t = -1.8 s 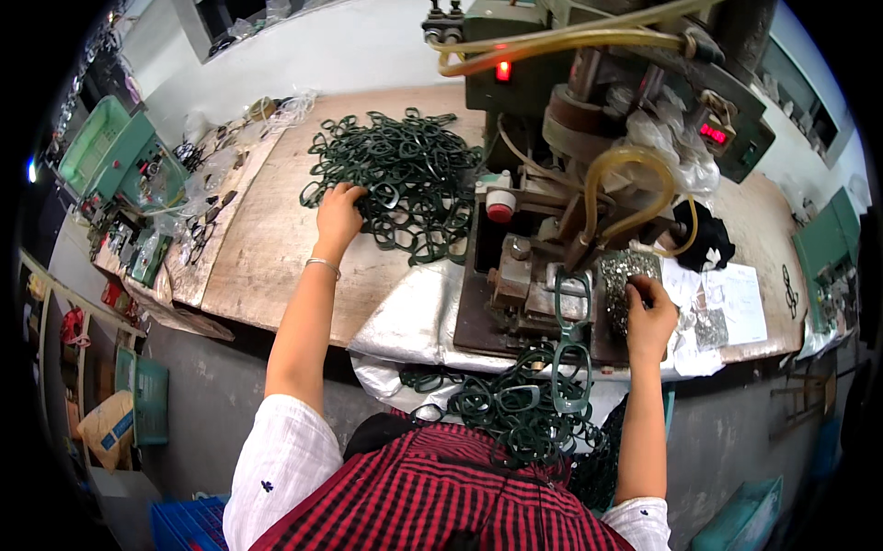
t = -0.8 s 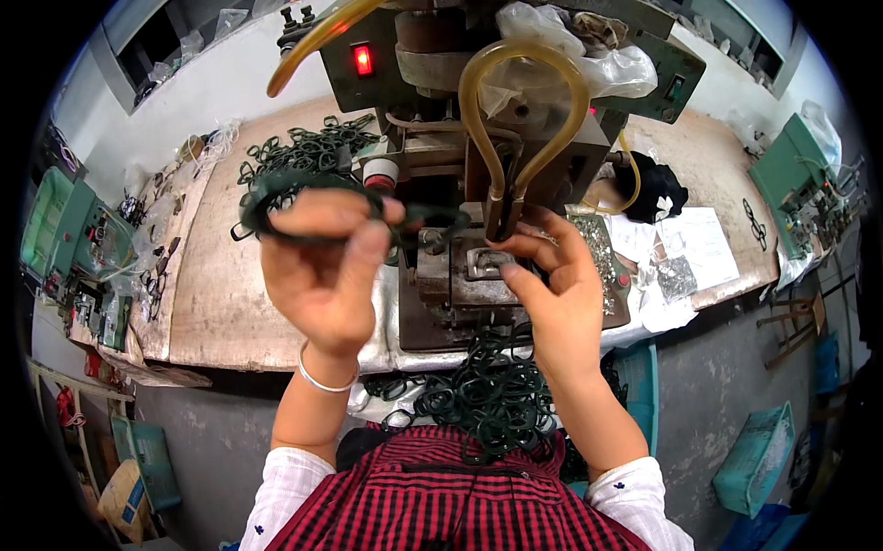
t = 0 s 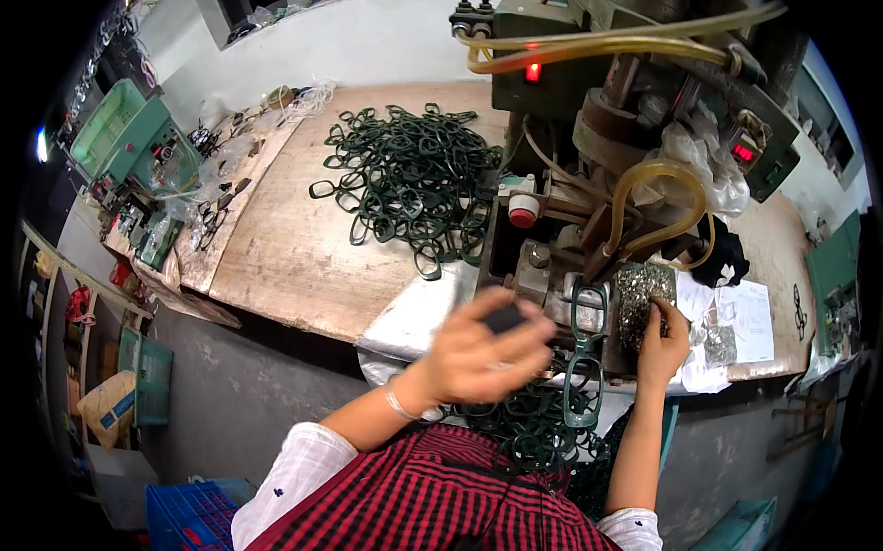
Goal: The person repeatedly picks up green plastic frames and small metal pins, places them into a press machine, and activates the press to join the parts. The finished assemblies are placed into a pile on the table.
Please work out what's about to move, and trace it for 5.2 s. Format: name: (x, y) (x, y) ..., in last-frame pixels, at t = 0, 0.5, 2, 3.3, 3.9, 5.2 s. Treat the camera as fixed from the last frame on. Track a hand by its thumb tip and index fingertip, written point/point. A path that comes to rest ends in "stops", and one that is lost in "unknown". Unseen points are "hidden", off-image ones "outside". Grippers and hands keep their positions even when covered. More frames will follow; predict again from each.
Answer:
green plastic eyeglass frame: hidden (379, 223) (586, 354) (578, 353) hidden hidden
green plastic eyeglass frame: hidden hidden hidden (464, 215) (477, 278) hidden
left hand: (523, 356)/(543, 353) (385, 207)/(371, 217) (569, 367)/(571, 363) (469, 226)/(459, 199) (533, 272)/(526, 255) unknown
right hand: (656, 311)/(657, 303) (650, 309)/(653, 303) (651, 310)/(652, 304) (603, 281)/(626, 251) (599, 302)/(596, 280) (626, 296)/(638, 294)

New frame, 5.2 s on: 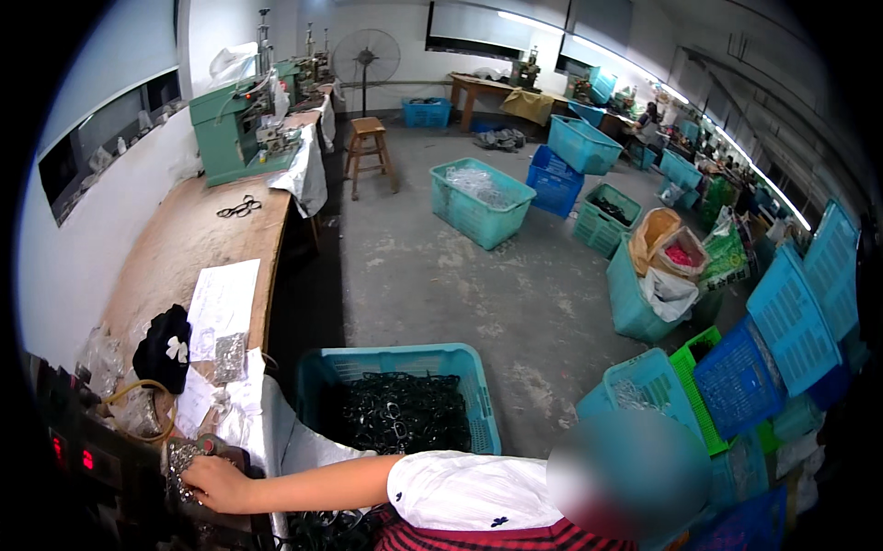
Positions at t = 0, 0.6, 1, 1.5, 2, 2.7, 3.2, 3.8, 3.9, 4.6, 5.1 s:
right hand: (200, 493)/(194, 483) (205, 495)/(200, 497) outside/(151, 524) (214, 540)/(186, 522) (206, 487)/(202, 480) (198, 500)/(190, 491) (190, 500)/(183, 488) (213, 398)/(211, 399) (214, 402)/(210, 402) (184, 511)/(176, 500) (191, 509)/(183, 496)

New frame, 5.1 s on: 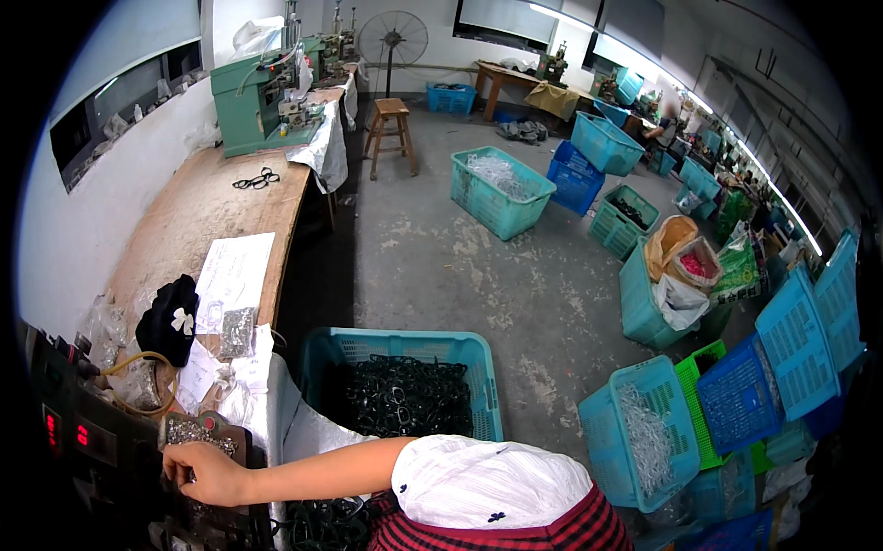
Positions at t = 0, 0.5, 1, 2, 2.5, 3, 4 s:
green plastic eyeglass frame: hidden hidden hidden hidden outside (258, 534) (259, 524)
right hand: (188, 487)/(181, 474) (190, 486)/(180, 471) (185, 506)/(167, 483) (176, 547)/(151, 514) (229, 471)/(208, 454) (203, 461)/(196, 457) (206, 449)/(201, 442)

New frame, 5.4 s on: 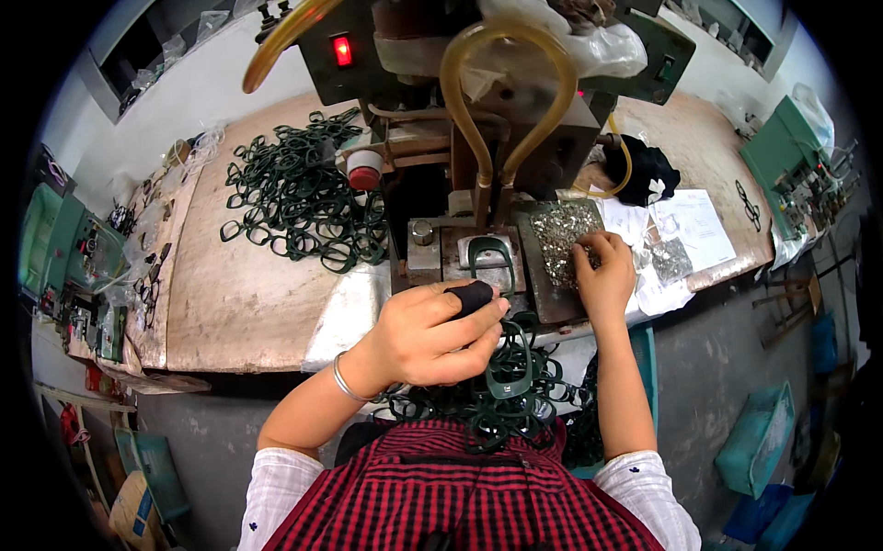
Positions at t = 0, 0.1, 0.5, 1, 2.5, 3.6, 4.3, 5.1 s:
green plastic eyeglass frame: hidden hidden hidden (324, 258) (505, 298) (519, 289) hidden hidden
green plastic eyeglass frame: hidden hidden hidden hidden hidden hidden (323, 268) (501, 315)
pile of green eyeglass frames: (490, 399) (490, 399) (490, 399) (490, 399) (490, 399) (535, 402) hidden hidden
left hand: (485, 328)/(492, 330) (485, 327)/(490, 327) (394, 326)/(396, 315) (316, 241)/(307, 247) (488, 323)/(483, 324) (453, 434)/(454, 424) (371, 293)/(360, 252) (487, 293)/(518, 318)
right hand: (578, 249)/(582, 243) (566, 238)/(569, 231) (576, 243)/(573, 234) (581, 254)/(583, 246) (582, 241)/(586, 235) (596, 283)/(594, 271) (506, 248)/(518, 198) (571, 256)/(576, 249)

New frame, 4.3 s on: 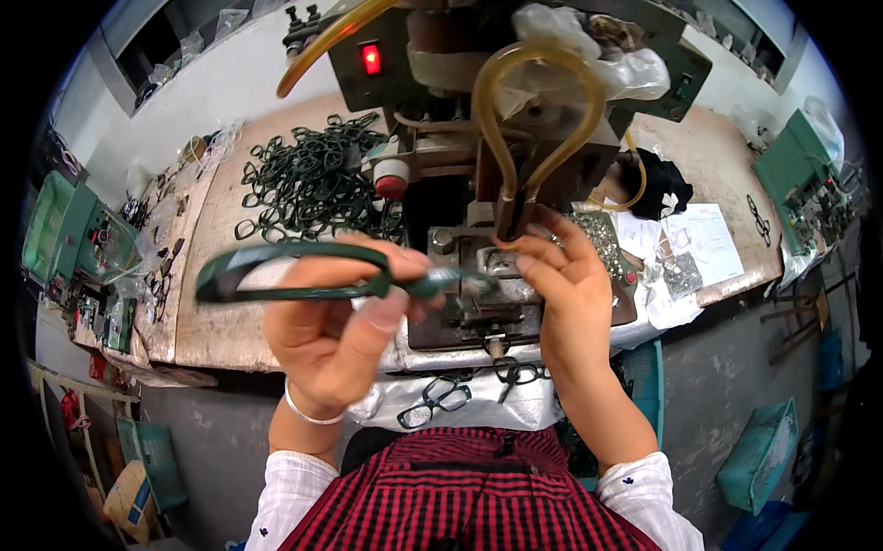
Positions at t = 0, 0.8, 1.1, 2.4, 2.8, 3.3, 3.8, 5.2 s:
green plastic eyeglass frame: (345, 275) (513, 324) (519, 326) (505, 322) hidden hidden hidden hidden
green plastic eyeglass frame: hidden hidden hidden (299, 233) (372, 165) (359, 209) hidden (513, 327)
left hand: (390, 301)/(382, 262) (500, 303)/(530, 328) (487, 336)/(509, 351) (286, 228)/(286, 219) (369, 177)/(363, 169) (380, 244)/(370, 224) (496, 365)/(528, 354) (363, 242)/(349, 248)
right hand: (520, 260)/(533, 210) (582, 267)/(588, 261) (584, 250)/(586, 243) (512, 241)/(533, 211) (500, 250)/(519, 216) (507, 278)/(524, 221) (555, 263)/(563, 258) (579, 276)/(578, 265)

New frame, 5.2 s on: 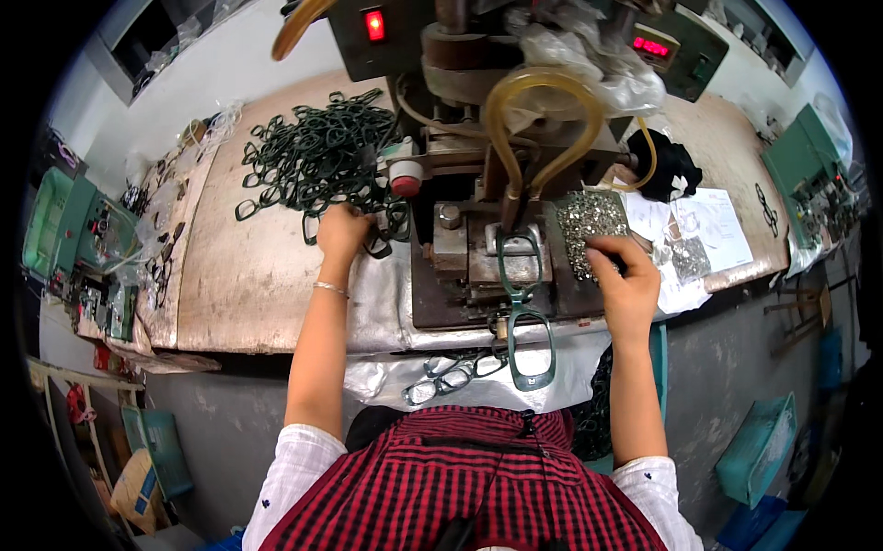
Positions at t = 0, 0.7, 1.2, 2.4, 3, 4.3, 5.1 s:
green plastic eyeglass frame: (366, 234) (377, 194) (521, 306) (516, 310) hidden hidden hidden
green plastic eyeglass frame: hidden hidden hidden (280, 233) (489, 315) (523, 311) (523, 311)
green plastic eyeglass frame: hidden hidden hidden hidden hidden (320, 216) (380, 158)
left hand: (370, 217)/(355, 223) (397, 214)/(367, 193) (514, 314)/(513, 320) (278, 255)/(269, 258) (494, 281)/(512, 296) (334, 229)/(338, 222) (371, 175)/(352, 150)
right hand: (593, 257)/(593, 246) (527, 240)/(538, 189) (586, 240)/(591, 231) (558, 237)/(564, 212) (537, 256)/(548, 204) (623, 246)/(628, 234) (523, 226)/(543, 181)

